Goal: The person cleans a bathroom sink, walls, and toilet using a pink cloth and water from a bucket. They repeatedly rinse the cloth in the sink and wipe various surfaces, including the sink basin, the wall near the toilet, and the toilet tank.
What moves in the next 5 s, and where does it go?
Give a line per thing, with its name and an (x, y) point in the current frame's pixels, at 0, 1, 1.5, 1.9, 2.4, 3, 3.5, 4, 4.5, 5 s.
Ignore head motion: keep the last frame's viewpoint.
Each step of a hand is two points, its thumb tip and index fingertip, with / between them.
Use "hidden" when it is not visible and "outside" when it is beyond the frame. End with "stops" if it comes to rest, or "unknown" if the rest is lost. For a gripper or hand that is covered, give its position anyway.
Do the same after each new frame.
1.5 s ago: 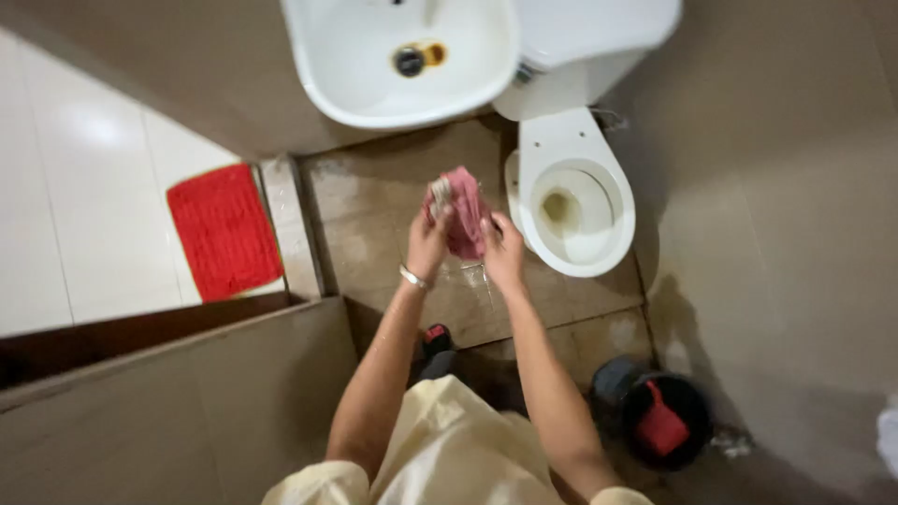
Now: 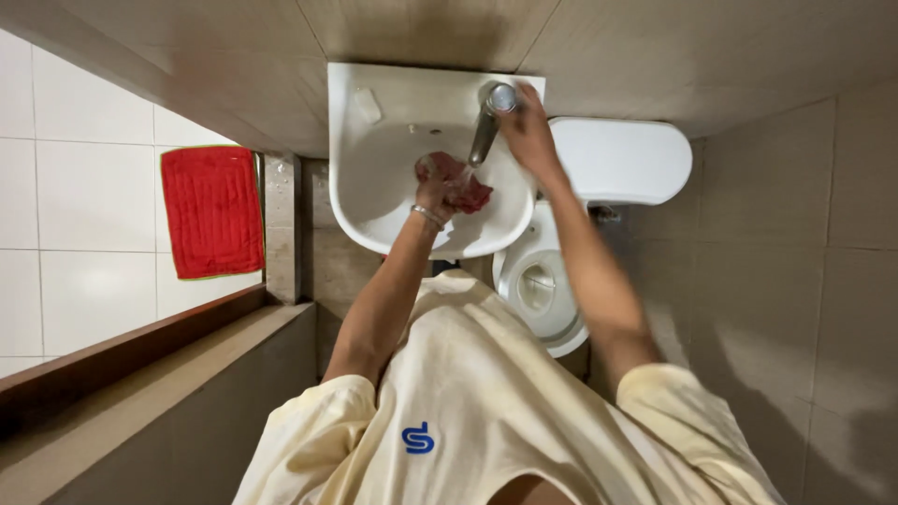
pink cloth bunched with a pale green scrub pad: (455, 182) (479, 197) (473, 192) (457, 169) (470, 206) (495, 196) (480, 193) (456, 197) (450, 193) (451, 189)
left hand: (436, 161)/(456, 170) (476, 188)/(460, 181) (463, 175)/(445, 174) (470, 176)/(457, 156) (471, 180)/(465, 180) (487, 206)/(481, 186) (484, 197)/(462, 192) (447, 174)/(439, 176) (442, 170)/(439, 180) (435, 167)/(435, 180)
right hand: (498, 113)/(502, 87) (488, 205)/(499, 185) (499, 186)/(502, 178) (486, 190)/(470, 186) (498, 185)/(456, 184) (523, 176)/(498, 175) (486, 177)/(493, 175) (473, 173)/(478, 175) (459, 159)/(454, 173) (465, 172)/(454, 183)

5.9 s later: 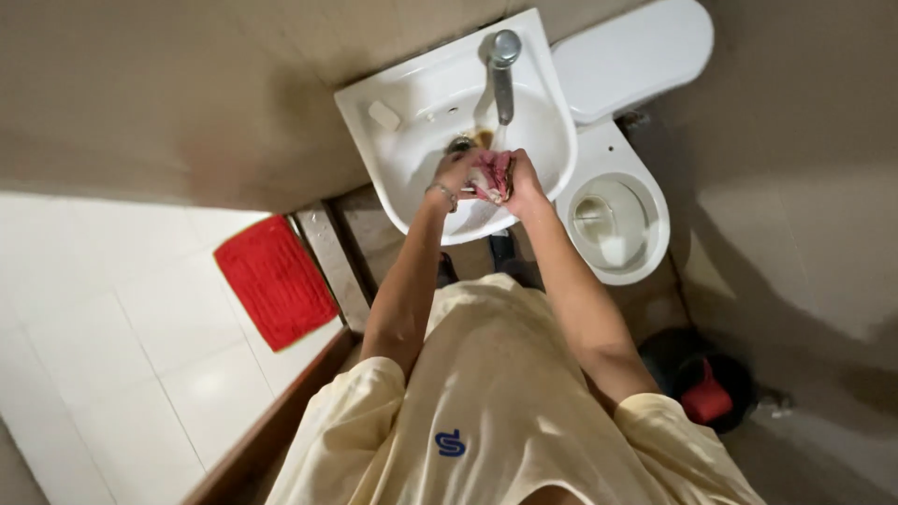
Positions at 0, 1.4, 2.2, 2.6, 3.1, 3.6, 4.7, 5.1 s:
pink cloth bunched with a pale green scrub pad: (491, 175) (453, 154) (477, 154) (465, 144) (480, 154) (483, 140) (458, 164) (425, 149)
left hand: (482, 146)/(474, 154) (451, 142)/(447, 152) (450, 144)/(439, 147) (444, 123)/(445, 133) (466, 133)/(464, 145) (470, 149)/(467, 133) (443, 145)/(440, 150) (415, 121)/(415, 133)
right hand: (507, 148)/(494, 159) (467, 125)/(467, 130) (499, 134)/(488, 138) (473, 157)/(477, 142) (496, 131)/(490, 147) (493, 121)/(495, 135) (461, 137)/(461, 144) (420, 123)/(428, 132)

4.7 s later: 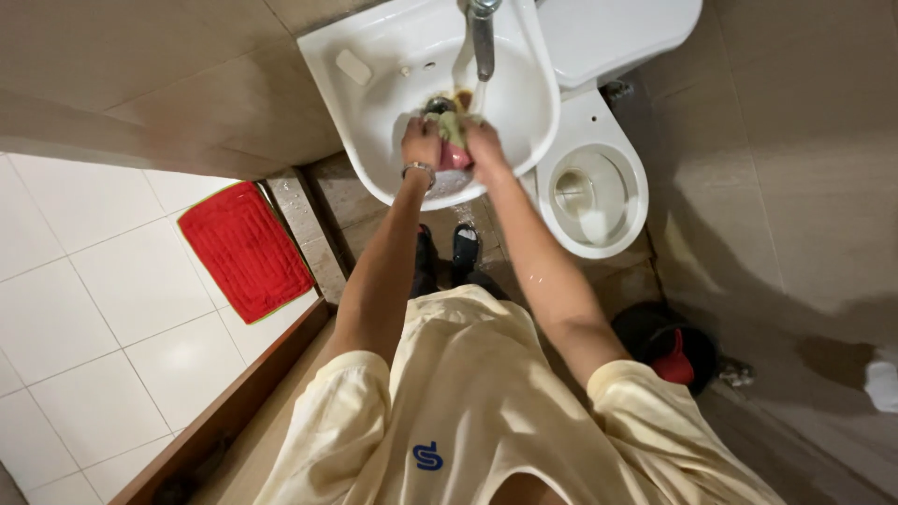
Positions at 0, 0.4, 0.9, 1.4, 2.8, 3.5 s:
pink cloth bunched with a pale green scrub pad: (452, 142) (418, 126) (414, 133) (410, 138) (650, 277) (829, 493)
chrome faucet knob: (484, 3) (484, 3) outside outside (567, 73) hidden
left hand: (436, 121)/(433, 126) (408, 94)/(407, 107) (390, 115)/(401, 126) (411, 116)/(407, 123) (636, 275)/(650, 260) (803, 491)/(857, 495)
right hand: (456, 113)/(456, 120) (413, 97)/(421, 107) (473, 13)/outside (466, 8)/outside (681, 284)/(659, 264) (807, 488)/(797, 483)

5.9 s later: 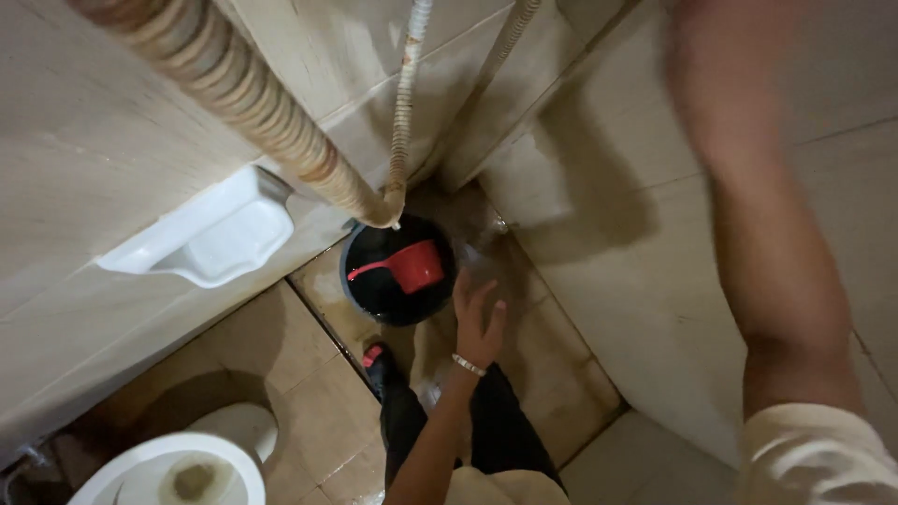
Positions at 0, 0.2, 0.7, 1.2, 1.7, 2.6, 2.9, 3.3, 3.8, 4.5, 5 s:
pink cloth bunched with a pale green scrub pad: hidden hidden (418, 219) (418, 219) (418, 219) (418, 219) (418, 217) (443, 229) (336, 352) outside outside
left hand: (503, 305)/(496, 285) (511, 320)/(503, 298) (497, 323)/(490, 302) (443, 221)/(444, 207) (397, 309)/(400, 295) (378, 313)/(385, 297) (386, 302)/(391, 290) (393, 310)/(393, 300) (291, 389)/(278, 381) outside outside
right hand: (736, 22)/(720, 3) (600, 27)/(604, 3) (609, 53)/(609, 10) (544, 119)/(547, 93) (439, 257)/(443, 256) (422, 209)/(411, 201) (407, 219)/(405, 205) (444, 213)/(443, 211) (346, 368)/(322, 305) outside outside

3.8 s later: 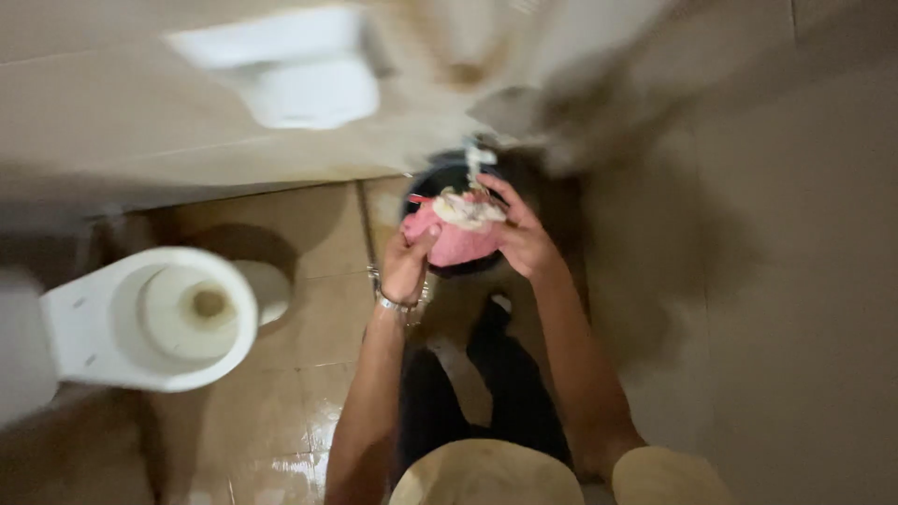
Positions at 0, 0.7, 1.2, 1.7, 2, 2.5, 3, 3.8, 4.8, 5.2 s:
pink cloth bunched with a pale green scrub pad: (455, 227) outside outside outside outside outside outside outside outside outside
left hand: (436, 223)/(429, 213) outside outside outside outside outside outside outside outside outside
right hand: (482, 227)/(484, 177) outside outside outside outside outside outside outside outside outside

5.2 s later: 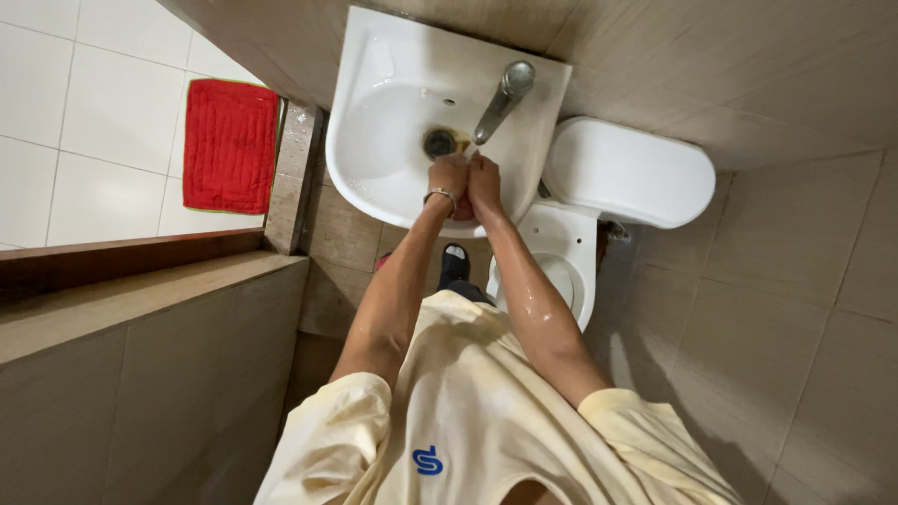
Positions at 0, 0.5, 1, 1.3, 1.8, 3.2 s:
pink cloth bunched with a pale green scrub pad: (464, 194) (491, 185) (498, 178) (481, 195) (449, 168) outside
left hand: (464, 156)/(459, 171) (518, 86)/(492, 66) (517, 94)/(524, 72) (485, 178)/(486, 161) (464, 159)/(446, 166) outside
right hand: (475, 151)/(464, 161) (492, 162)/(509, 156) (519, 159)/(513, 165) (499, 174)/(497, 174) (491, 154)/(474, 147) outside

